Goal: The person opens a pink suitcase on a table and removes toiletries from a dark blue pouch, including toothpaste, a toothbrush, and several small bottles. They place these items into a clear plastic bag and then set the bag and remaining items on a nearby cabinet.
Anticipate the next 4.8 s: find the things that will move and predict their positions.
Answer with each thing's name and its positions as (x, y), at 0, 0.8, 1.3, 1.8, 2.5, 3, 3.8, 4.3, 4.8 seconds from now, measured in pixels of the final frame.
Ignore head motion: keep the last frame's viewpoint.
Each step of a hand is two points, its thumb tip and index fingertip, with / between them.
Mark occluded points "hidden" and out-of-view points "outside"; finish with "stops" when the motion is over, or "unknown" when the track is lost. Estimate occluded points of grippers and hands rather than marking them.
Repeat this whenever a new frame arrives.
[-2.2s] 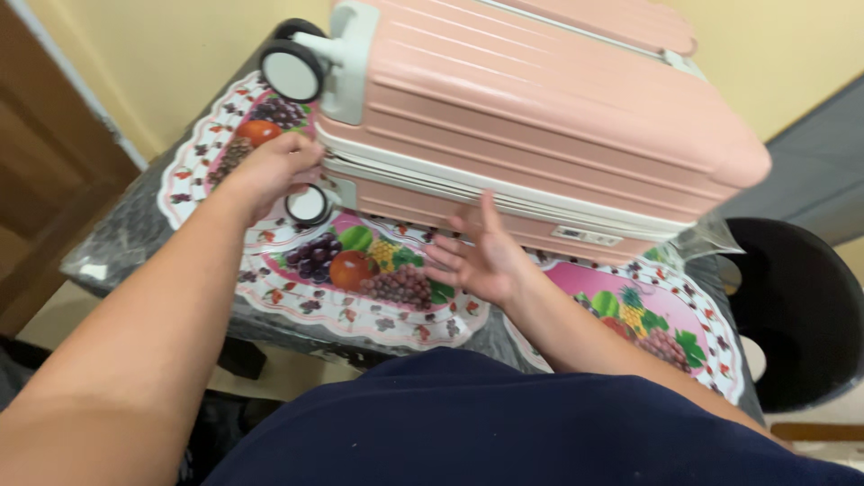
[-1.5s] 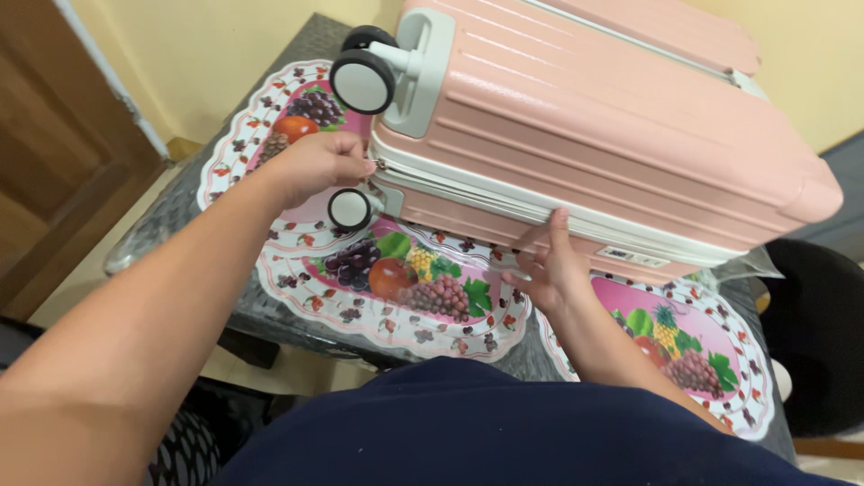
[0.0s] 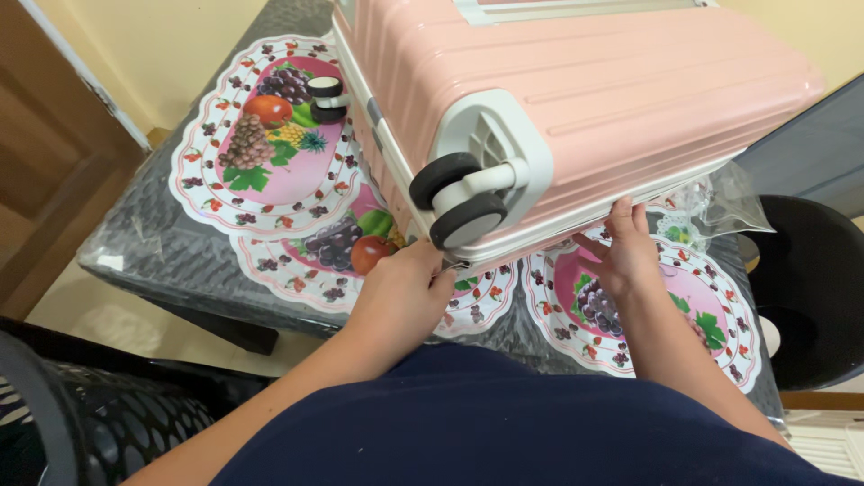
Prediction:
pink hard-shell suitcase: (553, 121) (542, 117) (535, 116) (535, 116) (535, 116) (533, 116) (529, 140) (545, 154) (573, 160)
left hand: (453, 269)/(434, 273) (428, 255)/(419, 255) (403, 225)/(404, 219) (373, 166)/(369, 157) (366, 150)/(357, 150) (352, 54)/(351, 59) (355, 82)/(370, 61) (368, 170)/(367, 133) (416, 225)/(382, 167)
right hand: (625, 198)/(636, 198) (442, 284)/(421, 291) (395, 295)/(376, 287) (390, 257)/(383, 223) (456, 280)/(439, 282) (526, 261)/(486, 273) (585, 240)/(538, 246) (620, 252)/(591, 266) (638, 244)/(617, 259)

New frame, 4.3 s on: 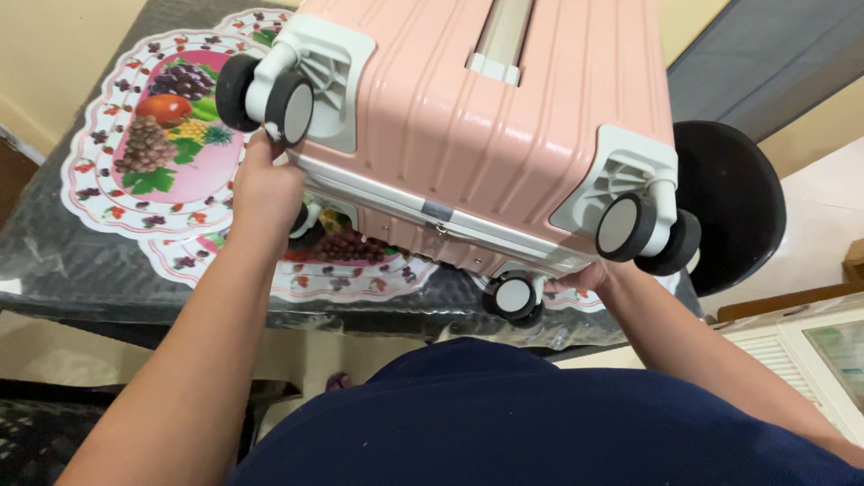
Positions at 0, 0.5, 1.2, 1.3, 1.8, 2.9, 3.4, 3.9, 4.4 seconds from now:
pink hard-shell suitcase: (473, 128) (501, 131) (522, 121) stops
left hand: (290, 164)/(284, 126) (349, 215)/(306, 159) (508, 243)/(502, 264) (517, 239)/(500, 255) (455, 232)/(443, 243) (340, 195)/(336, 189) (349, 200)/(349, 200) (344, 189)/(351, 191) (352, 145)/(355, 142)
right hand: (562, 217)/(537, 234) (577, 206)/(560, 224) (547, 275)/(522, 288) (537, 247)/(510, 259) (530, 223)/(502, 242) (524, 225)/(511, 226) (421, 210)/(404, 210) (408, 204)/(402, 202) (417, 203)/(408, 201)

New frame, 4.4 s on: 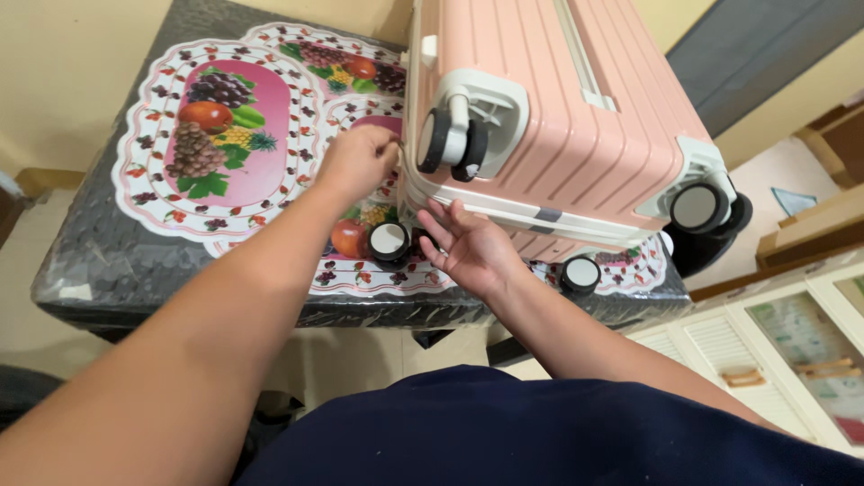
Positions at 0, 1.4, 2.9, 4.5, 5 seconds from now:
pink hard-shell suitcase: (547, 121) (529, 131) (540, 136) (291, 79) (246, 78)
left hand: (394, 149)/(393, 146) (396, 54)/(406, 69) (419, 160)/(388, 62) (175, 106)/outside (121, 94)/outside
right hand: (457, 202)/(448, 201) (681, 196)/(658, 186) (694, 80)/(671, 81) unknown

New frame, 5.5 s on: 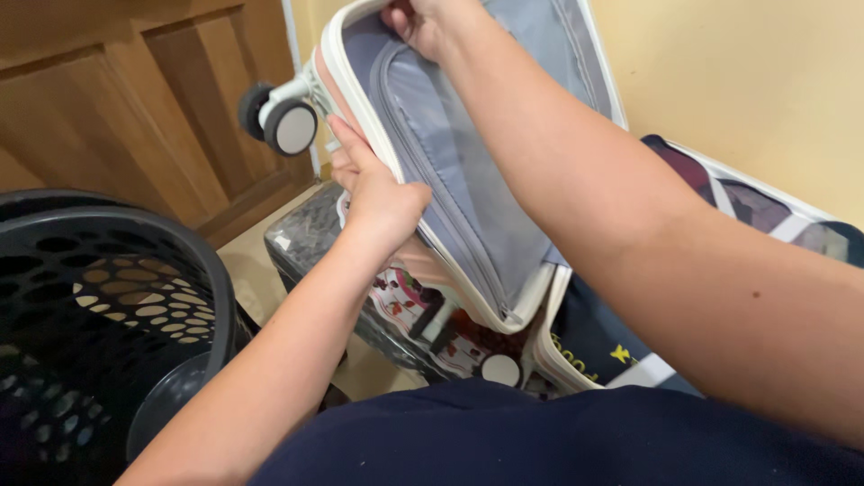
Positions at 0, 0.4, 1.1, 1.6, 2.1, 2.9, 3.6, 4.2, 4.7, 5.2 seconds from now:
pink hard-shell suitcase: (540, 243) (553, 229) (585, 229) (616, 260) (661, 229) (661, 229) (661, 229) (663, 228) (663, 245) (680, 215)
left hand: (421, 186)/(321, 122) (399, 210)/(315, 158) (377, 241)/(307, 202) (390, 225)/(323, 158) (603, 323)/(635, 293) (717, 276)/(693, 264) (526, 290)/(499, 272) (544, 314)/(529, 303) (552, 321)/(541, 314) (545, 313)/(523, 303)

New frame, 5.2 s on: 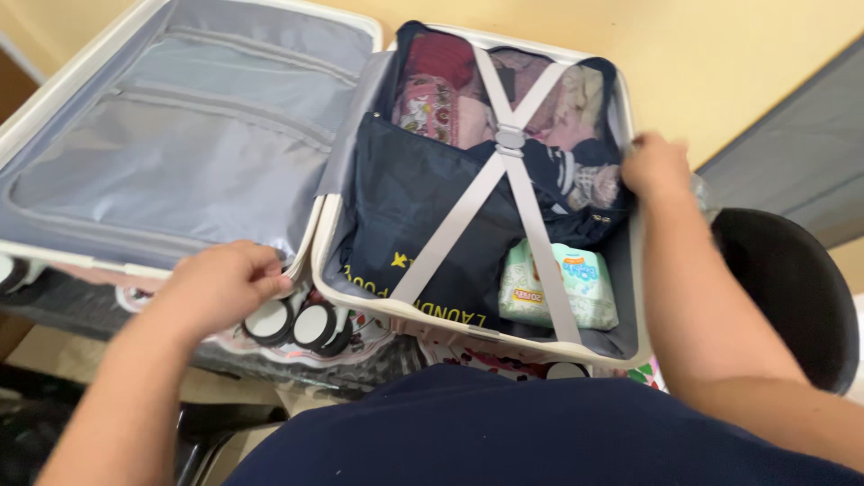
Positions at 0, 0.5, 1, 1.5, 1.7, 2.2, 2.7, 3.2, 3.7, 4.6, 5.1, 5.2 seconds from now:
dark blue travel pouch: (425, 223) (425, 223) (425, 223) (425, 223) (425, 223) (425, 223) (425, 223) (425, 223) (425, 223) (389, 184) (413, 193) (419, 201)
gray cross straps with buckle: (509, 138) (497, 135) (494, 118) (491, 116) (494, 115) (496, 117) (497, 120) (390, 235) (360, 319) stops
left hand: (291, 276)/(271, 275) (481, 148)/(477, 146) (484, 135)/(473, 136) (479, 136)/(474, 136) (477, 137)/(475, 129) (480, 150)/(472, 86) (480, 156)/(472, 96) (364, 236)/(381, 216) (350, 263)/(353, 258) (318, 76)/(319, 66) (349, 68)/(352, 57) (361, 77)/(367, 65)
right hand: (630, 153)/(627, 139) (505, 120)/(510, 134) (496, 116)/(504, 121) (496, 117)/(499, 127) (496, 118)/(494, 127) (494, 122)/(492, 130) (496, 116)/(500, 126) (498, 101)/(498, 112) (475, 140)/(478, 140) (501, 147)/(507, 137) (544, 162)/(547, 157) (488, 107)/(490, 99)

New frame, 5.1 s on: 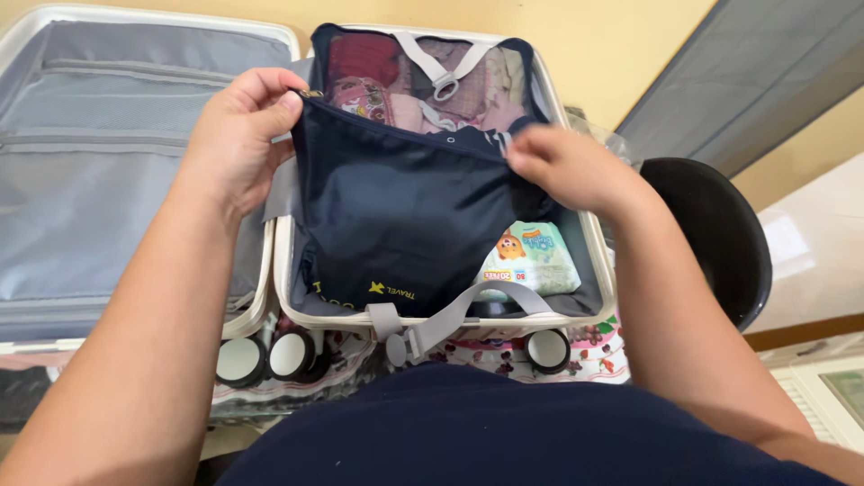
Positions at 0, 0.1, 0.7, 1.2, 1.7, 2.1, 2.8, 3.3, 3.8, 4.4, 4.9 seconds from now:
dark blue travel pouch: (394, 209) (403, 214) (390, 216) (386, 210) (383, 214) (392, 224) (393, 220) (388, 215) (396, 229) (409, 213) (406, 223)
left hand: (298, 98)/(299, 87) (313, 104)/(317, 92) (312, 112)/(313, 101) (282, 111)/(279, 99) (286, 133)/(283, 111) (368, 160)/(372, 142) (376, 228)/(368, 217) (328, 147)/(313, 162) (320, 186)/(329, 159) (321, 149)/(335, 85) (326, 189)/(362, 130)
right hand: (506, 153)/(507, 147) (445, 111)/(444, 103) (350, 111)/(374, 116) (478, 140)/(493, 143) (516, 148)/(527, 155) (484, 140)/(488, 128) (448, 174)/(436, 156) (490, 189)/(488, 179) (501, 174)/(485, 144) (538, 199)/(537, 190) (530, 180)/(495, 177)

